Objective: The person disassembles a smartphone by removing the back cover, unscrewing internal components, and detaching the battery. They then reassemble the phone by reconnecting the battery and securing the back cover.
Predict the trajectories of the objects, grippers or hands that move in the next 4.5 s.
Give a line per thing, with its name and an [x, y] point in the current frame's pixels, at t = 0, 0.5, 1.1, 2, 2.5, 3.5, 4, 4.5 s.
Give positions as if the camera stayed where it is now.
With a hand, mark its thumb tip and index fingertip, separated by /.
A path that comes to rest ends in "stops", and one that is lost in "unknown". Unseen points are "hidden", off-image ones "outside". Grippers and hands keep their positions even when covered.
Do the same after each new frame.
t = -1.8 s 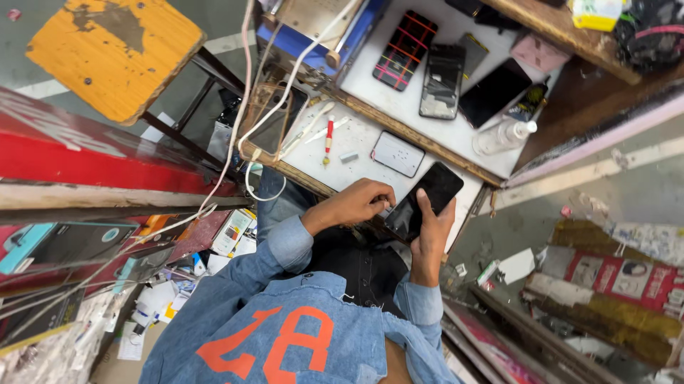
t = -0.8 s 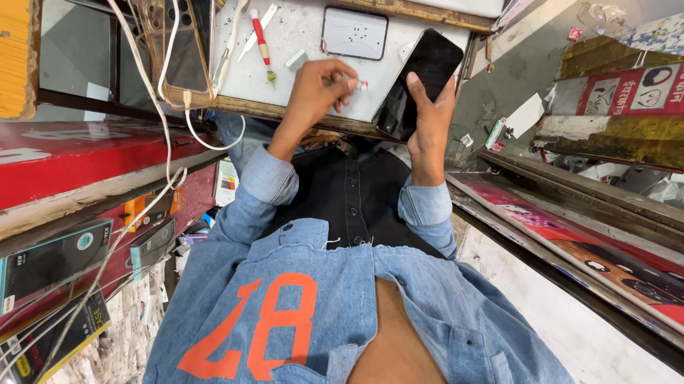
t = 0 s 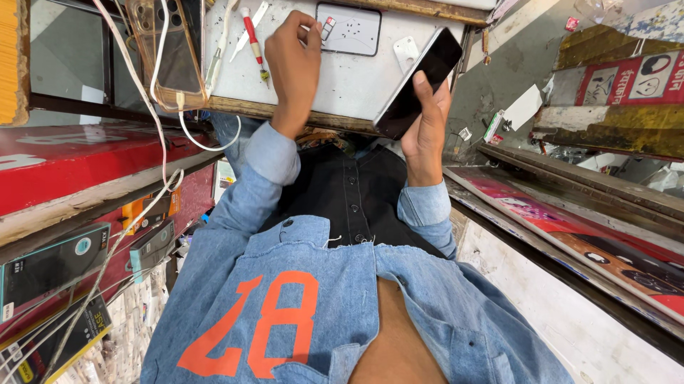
black smartphone: [418, 83] [430, 67] [429, 76] [443, 74] [417, 72] [371, 60] [368, 63] [365, 66]
left hand: [321, 27]/[321, 31] [385, 120]/[390, 97] [393, 120]/[401, 84] [390, 133]/[401, 103] [388, 112]/[395, 85] [355, 54]/[356, 5] [353, 40]/[353, 7] [345, 31]/[352, 8]
right hand: [418, 77]/[429, 52] [448, 62]/[427, 58] [448, 65]/[415, 64] [464, 69]/[437, 73] [430, 65]/[412, 73] [377, 40]/[370, 33] [370, 43]/[367, 39] [345, 61]/[363, 47]

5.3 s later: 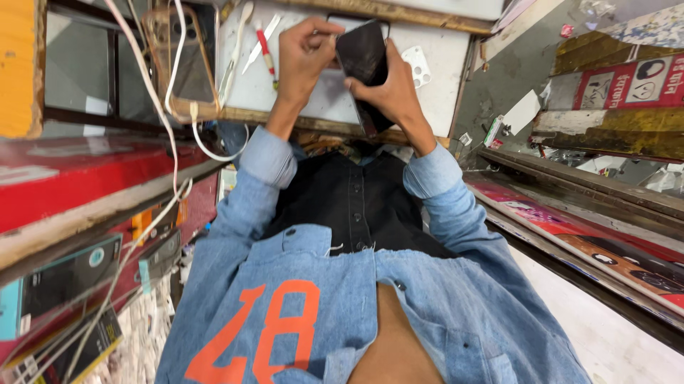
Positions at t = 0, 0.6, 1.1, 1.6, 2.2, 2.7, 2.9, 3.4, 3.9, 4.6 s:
black smartphone: [367, 70] [375, 72] [344, 44] [386, 60] [381, 63] [381, 65] [381, 63] [371, 60] [372, 68] [390, 79]
left hand: [334, 39]/[340, 31] [339, 35]/[348, 25] [290, 35]/[294, 27] [345, 78]/[347, 64] [344, 75]/[343, 73] [343, 86]/[340, 82] [344, 89]/[345, 80] [351, 79]/[357, 55] [357, 77]/[359, 61] [361, 82]/[360, 74]
right hand: [346, 84]/[369, 50] [355, 56]/[365, 37] [404, 34]/[398, 23] [405, 33]/[419, 17] [393, 36]/[408, 23] [386, 35]/[403, 10] [382, 40]/[402, 10] [365, 54]/[387, 9] [374, 55]/[386, 20] [402, 56]/[408, 30]

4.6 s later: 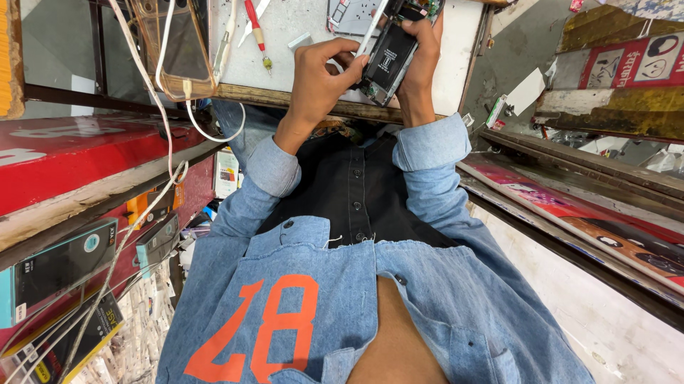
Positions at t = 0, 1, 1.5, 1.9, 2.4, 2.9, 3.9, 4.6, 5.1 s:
black smartphone: [395, 53] [405, 51] [415, 54] [429, 54] [448, 56] [453, 56] [432, 61] [399, 43] [388, 38]
silver phone back frame: [370, 34] [354, 33] [354, 36] [327, 33] [353, 36] [346, 38] [299, 37] [292, 33] [292, 33]
left hand: [365, 56]/[364, 48] [336, 42]/[342, 38] [326, 46]/[331, 44] [308, 45]/[309, 39] [337, 68]/[331, 54] [331, 67]/[326, 58] [283, 44]/[268, 36] [348, 68]/[359, 68] [340, 61]/[340, 60]
right hand: [410, 27]/outside [438, 20]/[438, 10] [456, 17]/[450, 20] [475, 20]/[465, 14] [494, 23]/[483, 17] [497, 27]/[486, 18] [473, 22]/[465, 16] [435, 21]/[434, 20] [428, 39]/[426, 25]

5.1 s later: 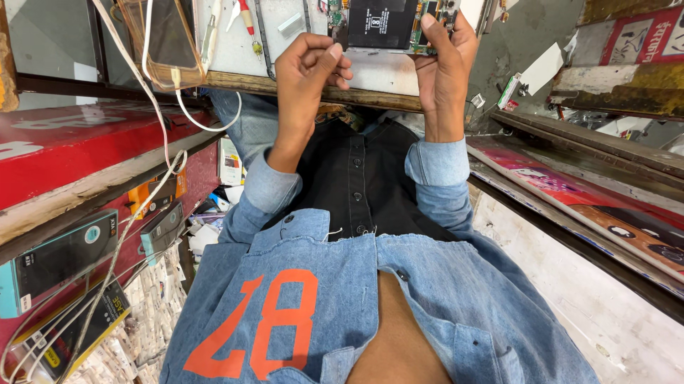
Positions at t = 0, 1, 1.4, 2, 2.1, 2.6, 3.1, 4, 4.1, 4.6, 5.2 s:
black smartphone: [387, 21] [384, 32] [387, 33] [368, 70] [367, 79] [375, 86] [374, 89] [363, 85] [364, 85] [375, 89] [375, 86]
left hand: [335, 48]/[336, 47] [343, 48]/[329, 17] [336, 43]/[338, 25] [343, 38]/[343, 22] [348, 41]/[348, 24] [367, 59]/[365, 35] [369, 60]/[363, 36] [359, 51]/[353, 37] [359, 49]/[354, 37] [364, 54]/[368, 34] [368, 47]/[368, 41]
right hand: [430, 21]/[427, 6] [424, 40]/[428, 13] [427, 47]/[436, 14] [379, 89]/[379, 57] [378, 68]/[373, 49] [386, 54]/[380, 51] [385, 57]/[384, 56] [371, 54]/[372, 55] [370, 52]/[373, 54] [382, 44]/[384, 48] [381, 41]/[390, 53]

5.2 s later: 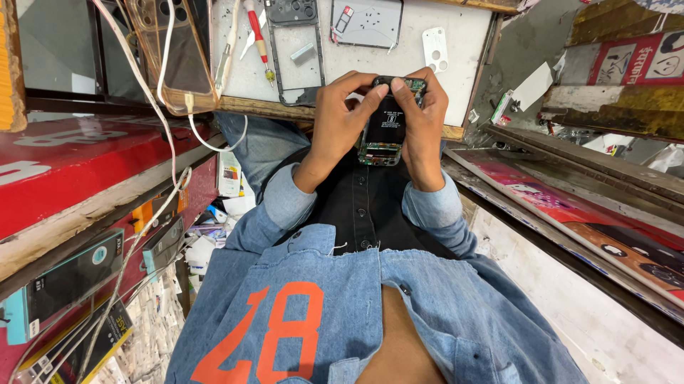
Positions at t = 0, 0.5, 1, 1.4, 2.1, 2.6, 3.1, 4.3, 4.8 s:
black smartphone: [389, 121] [384, 116] [382, 111] [385, 117] [387, 130] [390, 128] [427, 66] [412, 61] [424, 65]
left hand: [384, 87]/[383, 81] [375, 82]/[378, 75] [363, 78]/[367, 65] [364, 91]/[358, 69] [367, 103]/[363, 82] [370, 98]/[369, 79] [367, 91]/[370, 80] [395, 108]/[392, 97] [322, 146]/[318, 144]
right hand: [396, 81]/[403, 91] [386, 86]/[394, 82] [380, 132]/[368, 101] [394, 131]/[366, 108] [413, 112]/[365, 116] [427, 100]/[372, 111] [473, 51]/[419, 40] [466, 57]/[412, 26] [478, 57]/[411, 29]

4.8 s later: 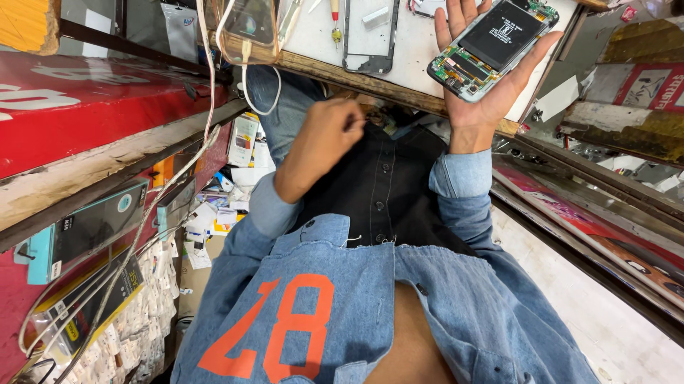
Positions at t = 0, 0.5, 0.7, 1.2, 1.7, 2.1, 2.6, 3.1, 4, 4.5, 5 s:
black smartphone: [494, 45] [493, 54] [493, 55] [495, 54] [477, 51] [446, 58] [426, 60] [407, 69] [410, 78] [410, 86] [414, 87]
left hand: [360, 122]/[356, 119] [264, 139]/[265, 140] [258, 141]/[258, 145] [246, 123]/[246, 122] [335, 124]/[325, 128] [415, 91]/[418, 83] [394, 81]/[385, 57] [372, 69]/[360, 38] [385, 66]/[372, 21] [401, 66]/[398, 27] [401, 66]/[396, 25]
right hand: [559, 43]/[488, 2] [558, 50]/[486, 9] [558, 48]/[483, 11] [555, 48]/[483, 14] [539, 47]/[479, 13] [501, 45]/[475, 10] [484, 38]/[478, 22] [458, 46]/[457, 46] [475, 59]/[448, 63] [448, 74]/[391, 76] [445, 59]/[388, 75]

